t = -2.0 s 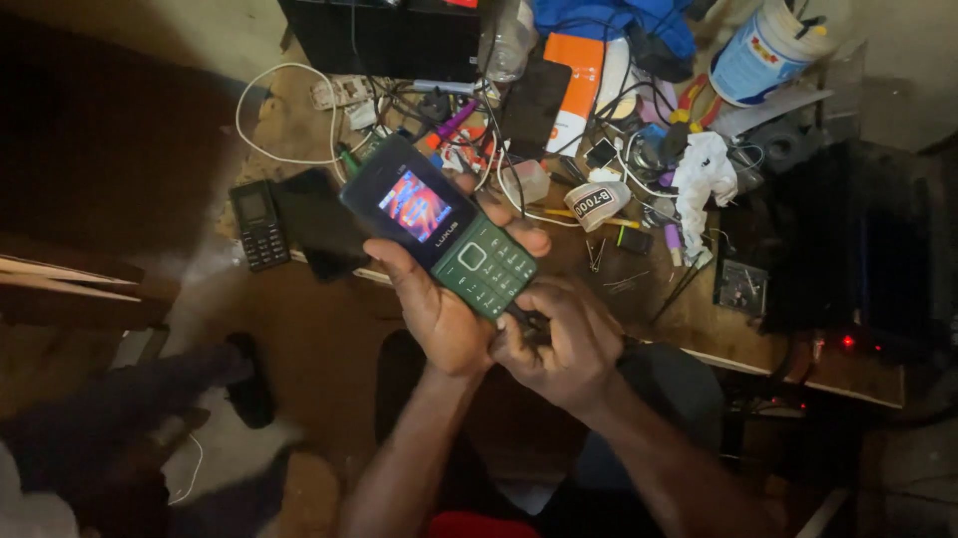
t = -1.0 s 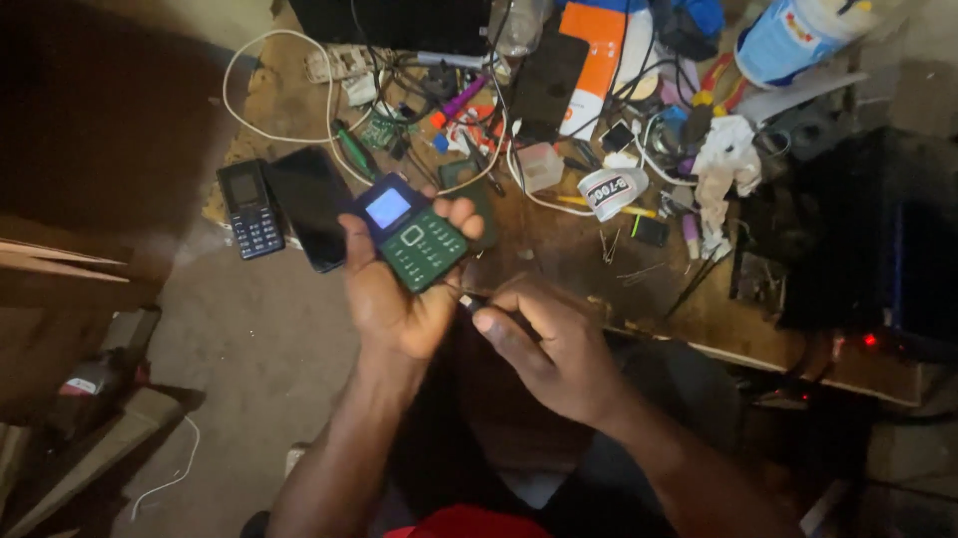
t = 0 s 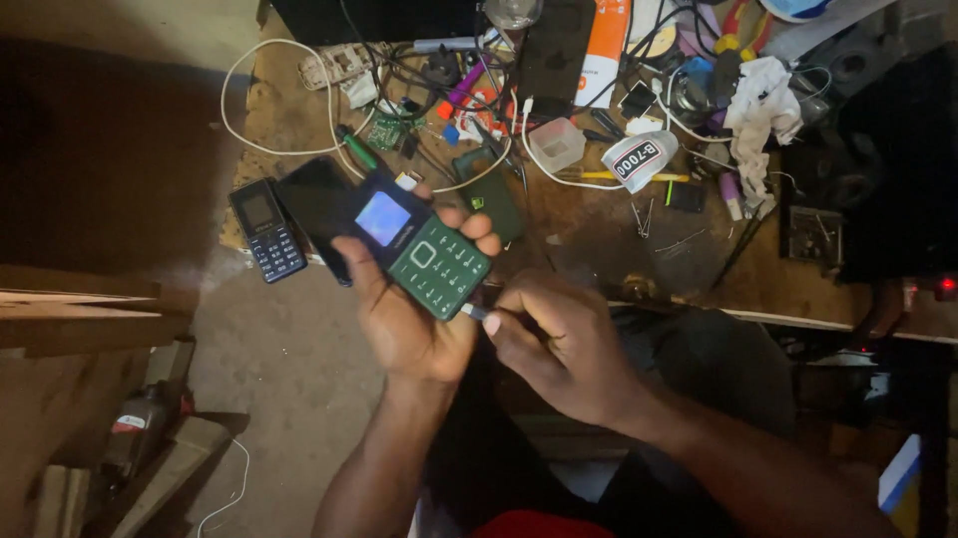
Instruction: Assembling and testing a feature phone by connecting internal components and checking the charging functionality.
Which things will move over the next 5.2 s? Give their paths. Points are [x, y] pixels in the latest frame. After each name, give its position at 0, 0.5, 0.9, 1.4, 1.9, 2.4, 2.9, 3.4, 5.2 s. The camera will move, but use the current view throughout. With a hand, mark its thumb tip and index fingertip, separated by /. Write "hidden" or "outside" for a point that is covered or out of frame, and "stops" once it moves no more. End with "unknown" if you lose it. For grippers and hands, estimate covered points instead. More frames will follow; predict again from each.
green feature phone: [412, 245] [367, 270] [368, 276] [366, 291] [384, 289] [387, 285] [429, 283] [474, 279] [356, 204]
black charging cable: [476, 311] [474, 318] [469, 332] [472, 340] [479, 348] [478, 346] [490, 356] [502, 367] [429, 254]
left hand: [344, 241]/[424, 194] [292, 304]/[360, 211] [303, 314]/[372, 225] [302, 344]/[375, 233] [317, 345]/[402, 228] [324, 340]/[403, 224] [357, 310]/[459, 225] [410, 280]/[519, 226] [283, 224]/[341, 149]
right hand: [491, 316]/[508, 336] [486, 328]/[492, 331] [483, 344]/[479, 336] [473, 351]/[477, 330] [473, 347]/[489, 334] [474, 345]/[485, 330] [517, 336]/[512, 288] [518, 313]/[500, 294] unknown

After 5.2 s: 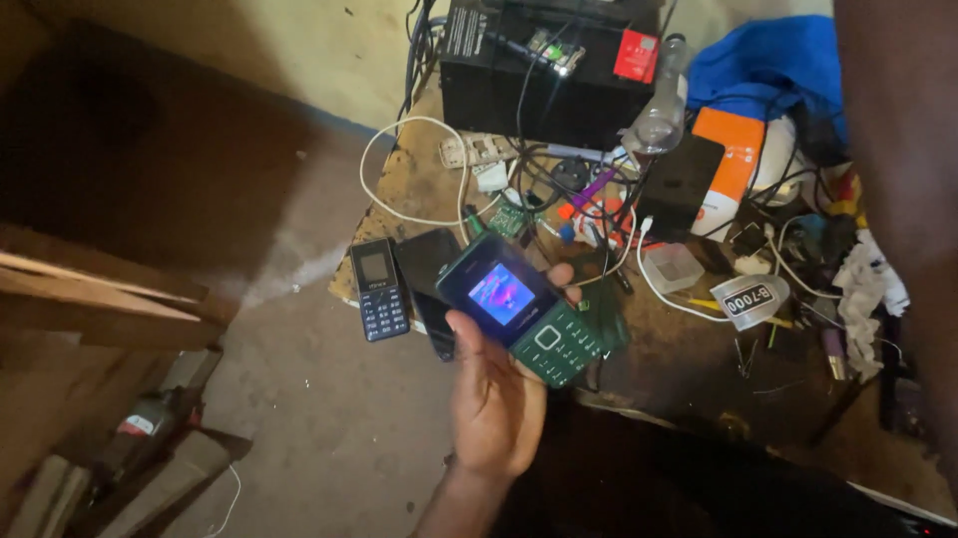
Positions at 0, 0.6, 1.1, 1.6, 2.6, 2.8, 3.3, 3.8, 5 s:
green feature phone: [524, 311] [535, 316] [511, 318] [522, 325] [539, 353] [503, 331] [531, 333] [541, 344] [500, 368]
black charging cable: [591, 380] [589, 390] [597, 381] [616, 404] [635, 438] [623, 412] [602, 428] [605, 439] [594, 439]
left hand: [454, 318]/[516, 254] [464, 321]/[530, 262] [443, 330]/[501, 259] [451, 333]/[509, 265] [468, 367]/[526, 283] [443, 336]/[518, 284] [476, 317]/[569, 304] [475, 331]/[575, 311] [465, 408]/[486, 303]

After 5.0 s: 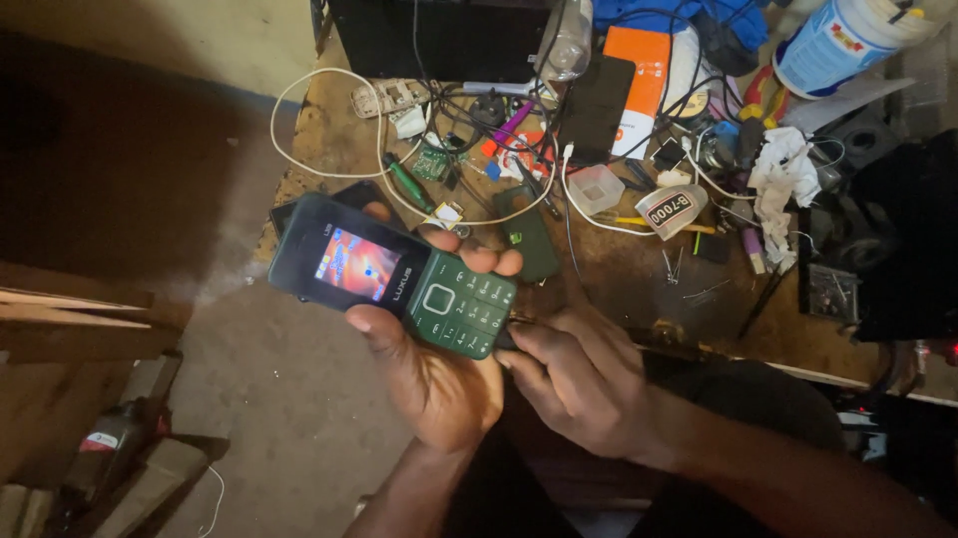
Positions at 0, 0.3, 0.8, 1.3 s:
left hand: [359, 316]/[377, 218] [354, 323]/[378, 221] [350, 332]/[376, 221] [369, 334]/[386, 226]

